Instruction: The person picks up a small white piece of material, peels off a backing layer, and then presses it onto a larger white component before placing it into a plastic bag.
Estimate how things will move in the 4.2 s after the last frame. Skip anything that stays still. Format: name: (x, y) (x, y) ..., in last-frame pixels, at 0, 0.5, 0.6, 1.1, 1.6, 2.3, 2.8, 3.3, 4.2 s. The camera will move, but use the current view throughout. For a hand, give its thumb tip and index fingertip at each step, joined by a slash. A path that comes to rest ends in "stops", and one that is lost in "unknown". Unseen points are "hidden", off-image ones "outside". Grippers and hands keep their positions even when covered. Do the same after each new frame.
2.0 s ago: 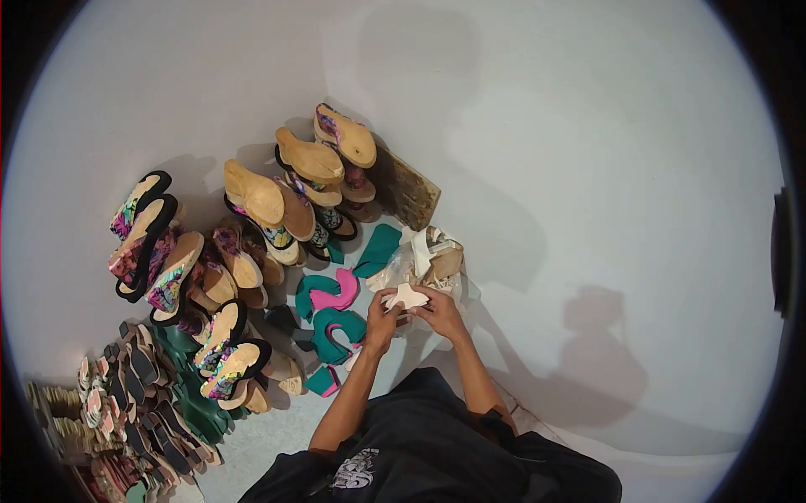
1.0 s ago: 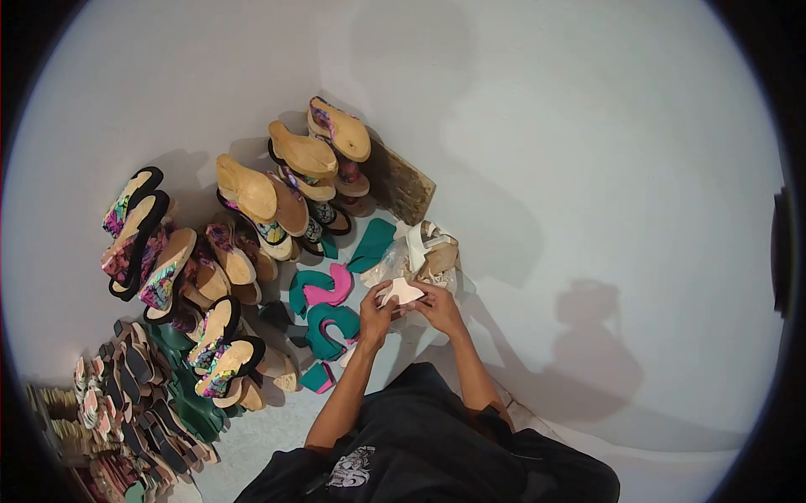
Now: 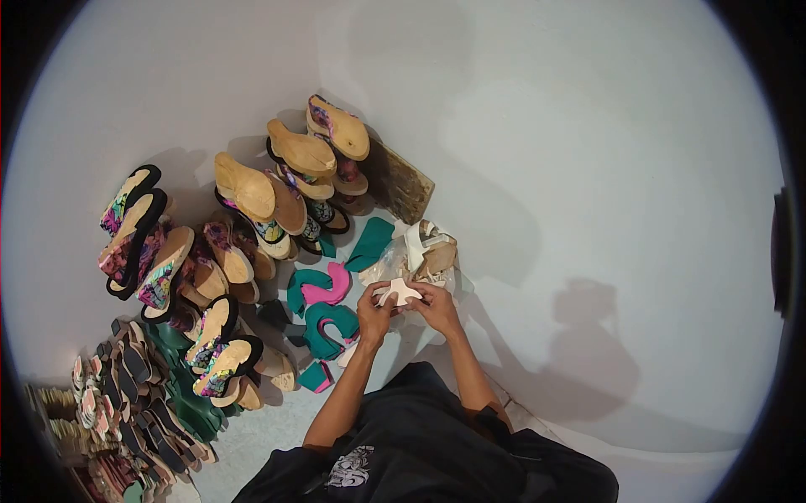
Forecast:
stack of pale cut pieces: (399, 292) (400, 292) (400, 292) (389, 296) (397, 297) (397, 297) (394, 295) (399, 298) (343, 335)
small pale cut piece: hidden hidden hidden (429, 291) (430, 289) (404, 290) (400, 289) (401, 294) (352, 330)
left hand: (396, 295)/(389, 284) (394, 295)/(390, 283) (393, 294)/(389, 283) (380, 296)/(377, 287) (389, 299)/(389, 292) (387, 299)/(392, 291) (384, 296)/(390, 288) (393, 297)/(391, 286) (353, 340)/(336, 324)
right hand: (409, 301)/(408, 284) (408, 304)/(409, 285) (408, 304)/(409, 286) (435, 293)/(438, 281) (429, 302)/(442, 281) (407, 303)/(411, 283) (414, 287)/(419, 281) (409, 301)/(414, 280) (363, 334)/(364, 329)

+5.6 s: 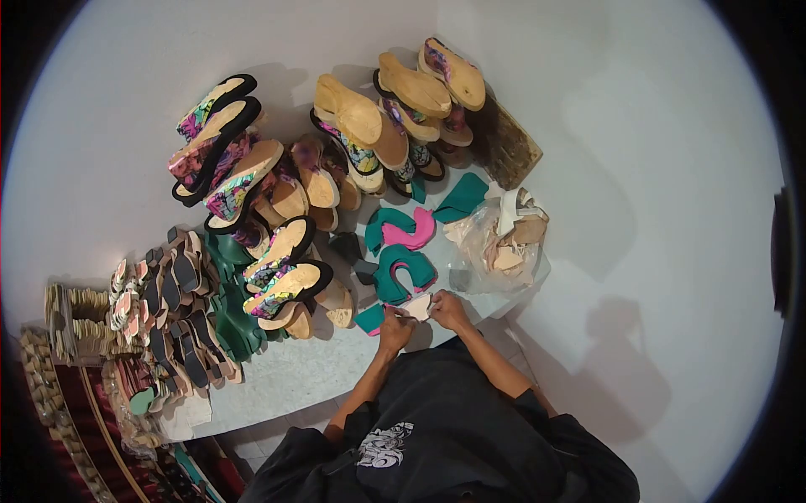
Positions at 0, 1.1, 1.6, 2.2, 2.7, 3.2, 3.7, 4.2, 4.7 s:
stack of pale cut pieces: (508, 259) (506, 258) (510, 256) (485, 260) (477, 251) (469, 259) (473, 257) (477, 257) (493, 256)
left hand: (412, 322)/(401, 313) (480, 256)/(477, 256) (485, 263)/(485, 262) (480, 257)/(484, 253) (475, 256)/(469, 243) (466, 266)/(463, 250) (467, 266)/(464, 253) (469, 262)/(467, 253) (475, 257)/(481, 251)
right hand: (432, 311)/(435, 300) (513, 261)/(521, 253) (513, 262)/(525, 255) (493, 266)/(496, 256) (506, 253)/(508, 248) (489, 267)/(498, 244) (490, 267)/(503, 246) (510, 252)/(518, 251) (512, 259)/(516, 251)

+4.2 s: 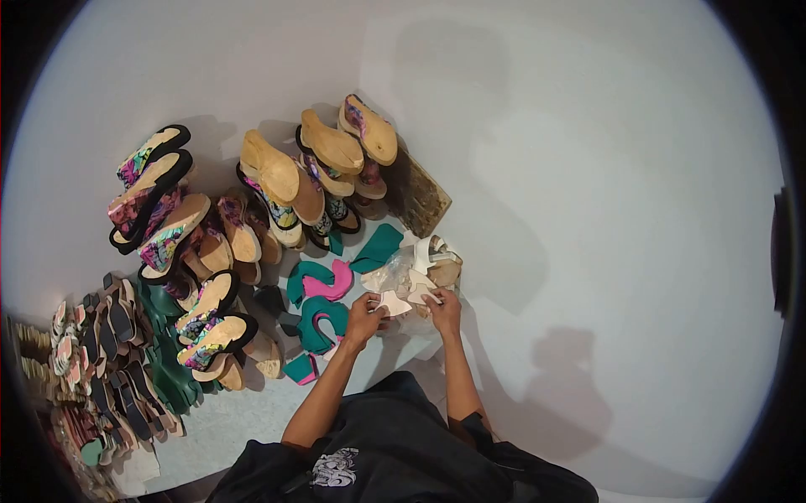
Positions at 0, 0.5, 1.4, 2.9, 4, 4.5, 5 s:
left hand: (385, 308)/(383, 300) (390, 303)/(395, 297) (399, 302)/(399, 289) (381, 297)/(379, 283) (388, 298)/(387, 290) (379, 295)/(380, 285) (391, 295)/(388, 283)
right hand: (425, 296)/(433, 294) (424, 302)/(428, 294) (411, 309)/(418, 287) (422, 297)/(427, 285) (415, 295)/(418, 287) (403, 304)/(408, 286) (402, 304)/(408, 284)

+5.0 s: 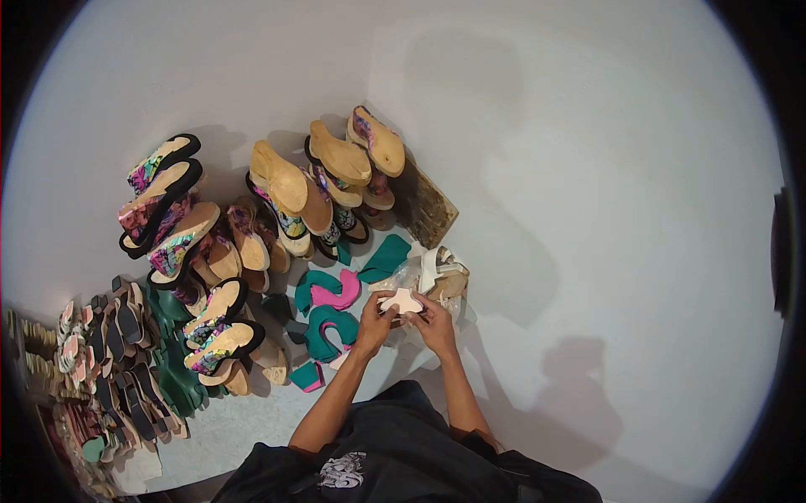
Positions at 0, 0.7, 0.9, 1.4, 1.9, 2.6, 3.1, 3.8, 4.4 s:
stack of pale cut pieces: (403, 302) (407, 301) (408, 301) (369, 333) (347, 350) (349, 361) (348, 359) (365, 368) (365, 368)
left hand: (397, 306)/(394, 294) (401, 310)/(398, 294) (403, 310)/(398, 293) (359, 338)/(357, 329) (340, 346)/(335, 333) (344, 372)/(335, 365) (341, 376)/(330, 372) (408, 323)/(403, 310) (414, 318)/(409, 306)
right hand: (408, 314)/(414, 295) (412, 315)/(416, 296) (411, 313)/(418, 293) (383, 337)/(381, 324) (356, 351)/(356, 347) (356, 360)/(358, 359) (356, 360)/(358, 343) (413, 322)/(425, 309) (419, 325)/(430, 307)

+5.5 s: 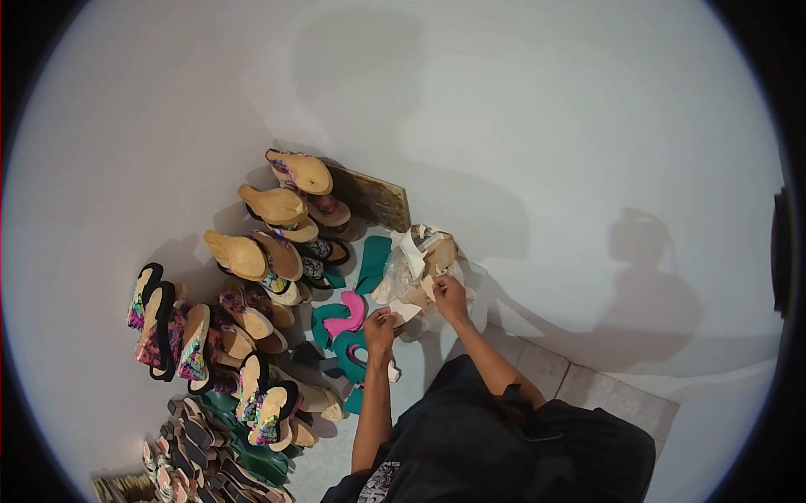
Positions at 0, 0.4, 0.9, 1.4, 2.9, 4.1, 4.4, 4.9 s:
right hand: (434, 287)/(435, 281) (415, 313)/(411, 308) (420, 318)/(417, 303) (419, 313)/(417, 301) (434, 291)/(436, 288) (407, 313)/(404, 290) stops

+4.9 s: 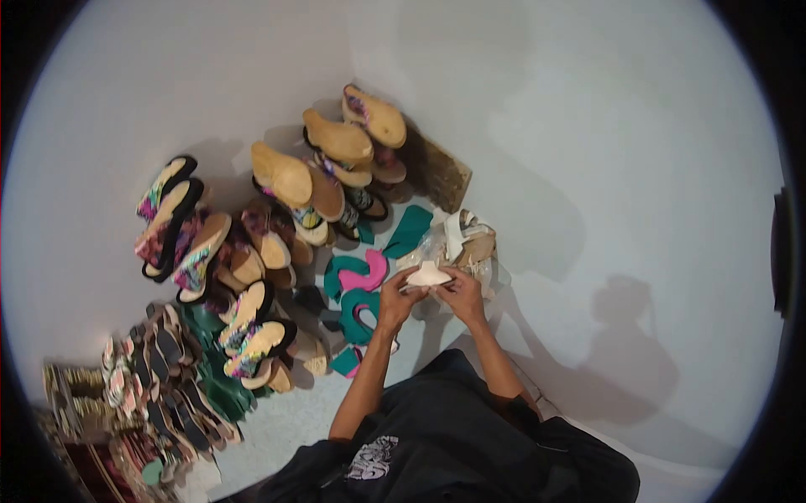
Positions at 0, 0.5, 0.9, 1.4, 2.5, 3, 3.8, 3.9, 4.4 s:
stack of pale cut pieces: (428, 275) (391, 321) (377, 323) (373, 339) (379, 343) stops
left hand: (426, 289)/(418, 268) (386, 322)/(387, 303) (372, 320)/(364, 308) (368, 338)/(364, 318) (387, 356)/(371, 349) (387, 356)/(367, 348) (390, 360)/(381, 353) (391, 346)/(385, 341) (439, 291)/(431, 277)
right hand: (435, 288)/(441, 269) (403, 311)/(398, 297) (393, 326)/(387, 309) (385, 328)/(382, 314) (393, 332)/(393, 320) (394, 334)/(394, 323) (398, 341)/(396, 329) (401, 330)/(399, 322) (450, 299)/(463, 284)

